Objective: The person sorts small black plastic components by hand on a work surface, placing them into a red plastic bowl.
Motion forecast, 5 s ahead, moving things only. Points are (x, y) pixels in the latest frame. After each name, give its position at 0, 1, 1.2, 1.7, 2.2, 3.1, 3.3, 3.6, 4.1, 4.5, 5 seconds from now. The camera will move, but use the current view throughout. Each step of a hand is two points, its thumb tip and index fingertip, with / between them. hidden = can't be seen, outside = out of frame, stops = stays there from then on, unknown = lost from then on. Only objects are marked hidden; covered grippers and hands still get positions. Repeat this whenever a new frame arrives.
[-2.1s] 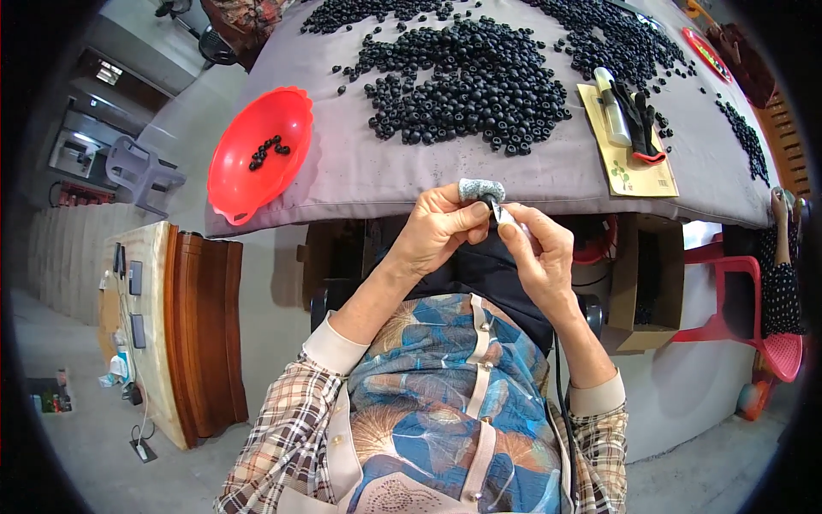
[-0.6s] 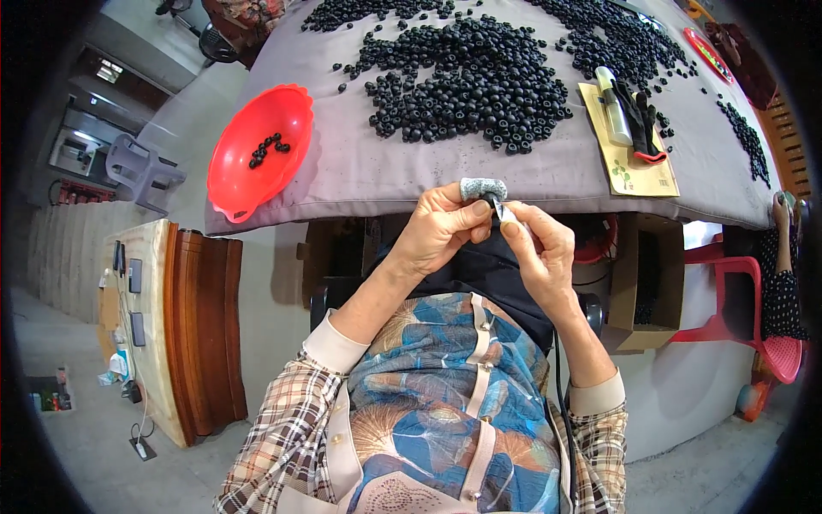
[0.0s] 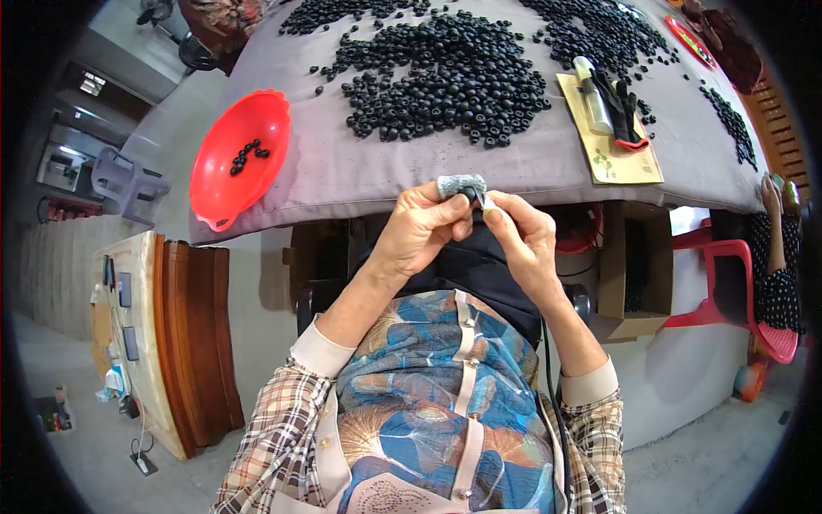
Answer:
small craft knife: (487, 203) (511, 194) (511, 195) (512, 191) (505, 201) (517, 196) (532, 188) (530, 188) (524, 199) (502, 208) (512, 208)
black plastic bead: (469, 194) (489, 209) (488, 206) (491, 206) hidden hidden hidden hidden hidden hidden hidden
black plastic bead: hidden hidden hidden hidden hidden hidden hidden hidden (495, 188) (483, 210) (486, 218)
left hand: (464, 196)/(478, 194) (486, 214)/(502, 203) (479, 208)/(495, 205) (486, 207)/(499, 204) (463, 191)/(472, 194) (483, 154)/(482, 142) (501, 151)/(495, 135) (492, 146)/(487, 140) (482, 177)/(487, 186) (471, 200)/(485, 203) (481, 218)/(492, 215)
right hand: (491, 211)/(486, 200) (496, 204)/(490, 206) (497, 205)/(490, 206) (505, 198)/(496, 208) (495, 210)/(486, 207) (503, 202)/(496, 199) (515, 195)/(506, 191) (514, 194)/(507, 192) (498, 202)/(504, 187) (484, 216)/(488, 205) (493, 218)/(489, 215)

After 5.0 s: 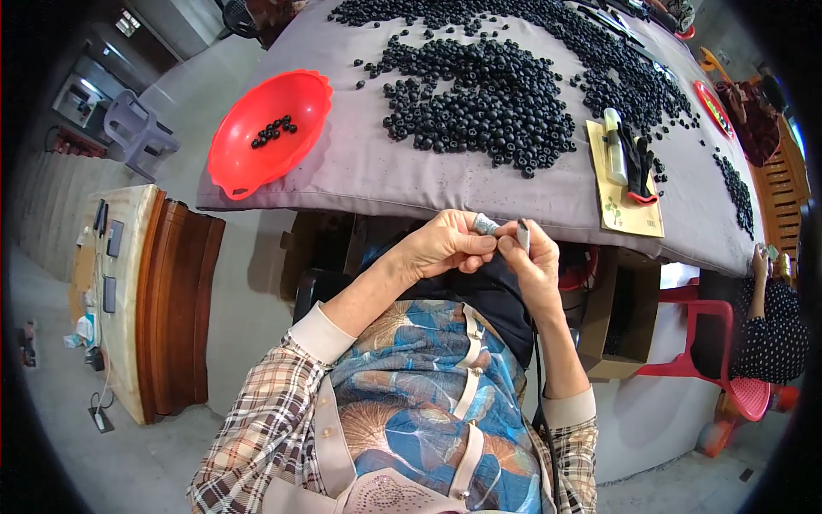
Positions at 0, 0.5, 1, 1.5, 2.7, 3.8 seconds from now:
small craft knife: (523, 235) (513, 229) (500, 233) (498, 232) (499, 233) (503, 225)
black plastic bead: (497, 240) (486, 214) stops
left hand: (493, 240)/(502, 238) (483, 212)/(489, 212) (481, 212)/(486, 214) (479, 211)/(489, 215) (484, 219)/(493, 217) (489, 222)/(496, 224)
right hand: (503, 241)/(500, 238) (509, 239)/(509, 223) (496, 243)/(499, 225) stops

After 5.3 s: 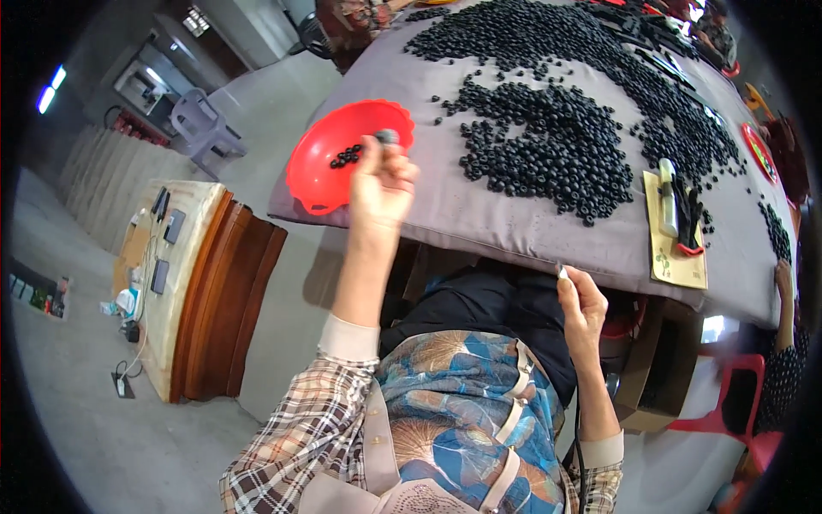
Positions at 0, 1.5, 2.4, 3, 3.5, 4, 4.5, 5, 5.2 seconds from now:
left hand: (365, 139)/(389, 140) (571, 221)/(567, 217) (555, 259)/(560, 262) (558, 278)/(564, 274) (549, 260)/(560, 254) (545, 257)/(556, 255) (547, 258)/(556, 256) stops
right hand: (562, 279)/(558, 274) (576, 277)/(573, 266) (565, 277)/(562, 266) (565, 279)/(563, 268) (562, 284)/(564, 265) (555, 285)/(562, 264) (555, 285)/(560, 267) stops

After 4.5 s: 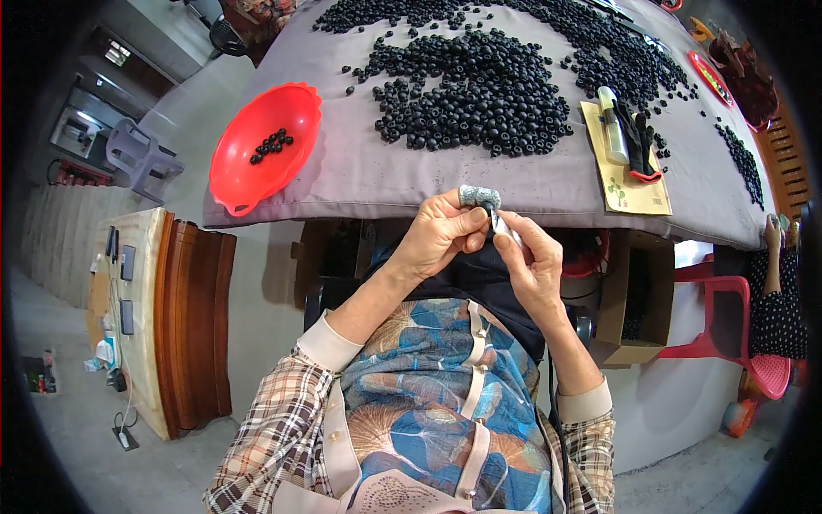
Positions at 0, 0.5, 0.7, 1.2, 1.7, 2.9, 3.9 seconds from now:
small craft knife: (500, 225) (498, 228) (497, 226) (503, 223) (524, 219) stops
left hand: (482, 209)/(493, 205) (484, 215)/(493, 211) (485, 215)/(493, 211) (488, 218)/(498, 213) (503, 230)/(512, 229) (452, 181)/(458, 182) (500, 158)/(492, 144)
right hand: (498, 237)/(500, 216) (496, 239)/(496, 218) (497, 239)/(496, 220) (502, 232)/(498, 218) (508, 224)/(508, 232) (509, 227)/(503, 228) (508, 223)/(502, 226)

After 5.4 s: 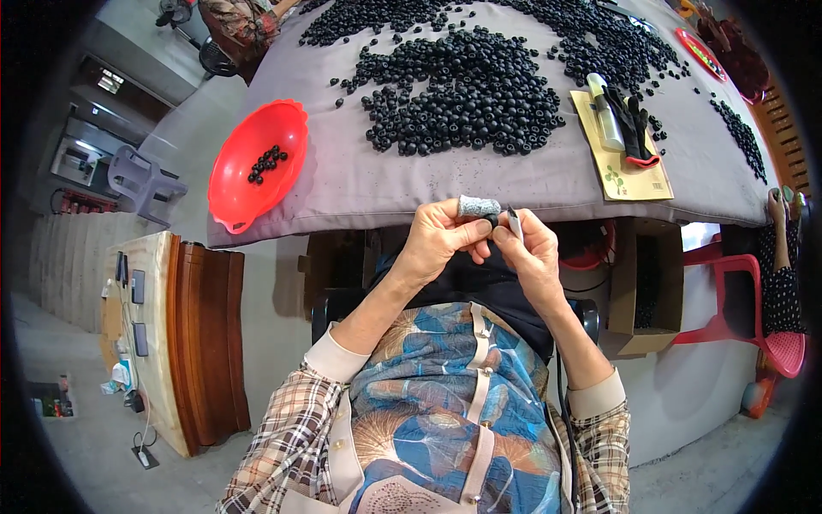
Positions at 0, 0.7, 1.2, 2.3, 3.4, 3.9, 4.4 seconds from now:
small craft knife: (514, 222) (527, 216) (497, 227) (495, 225) (493, 226) (506, 217) (518, 216)

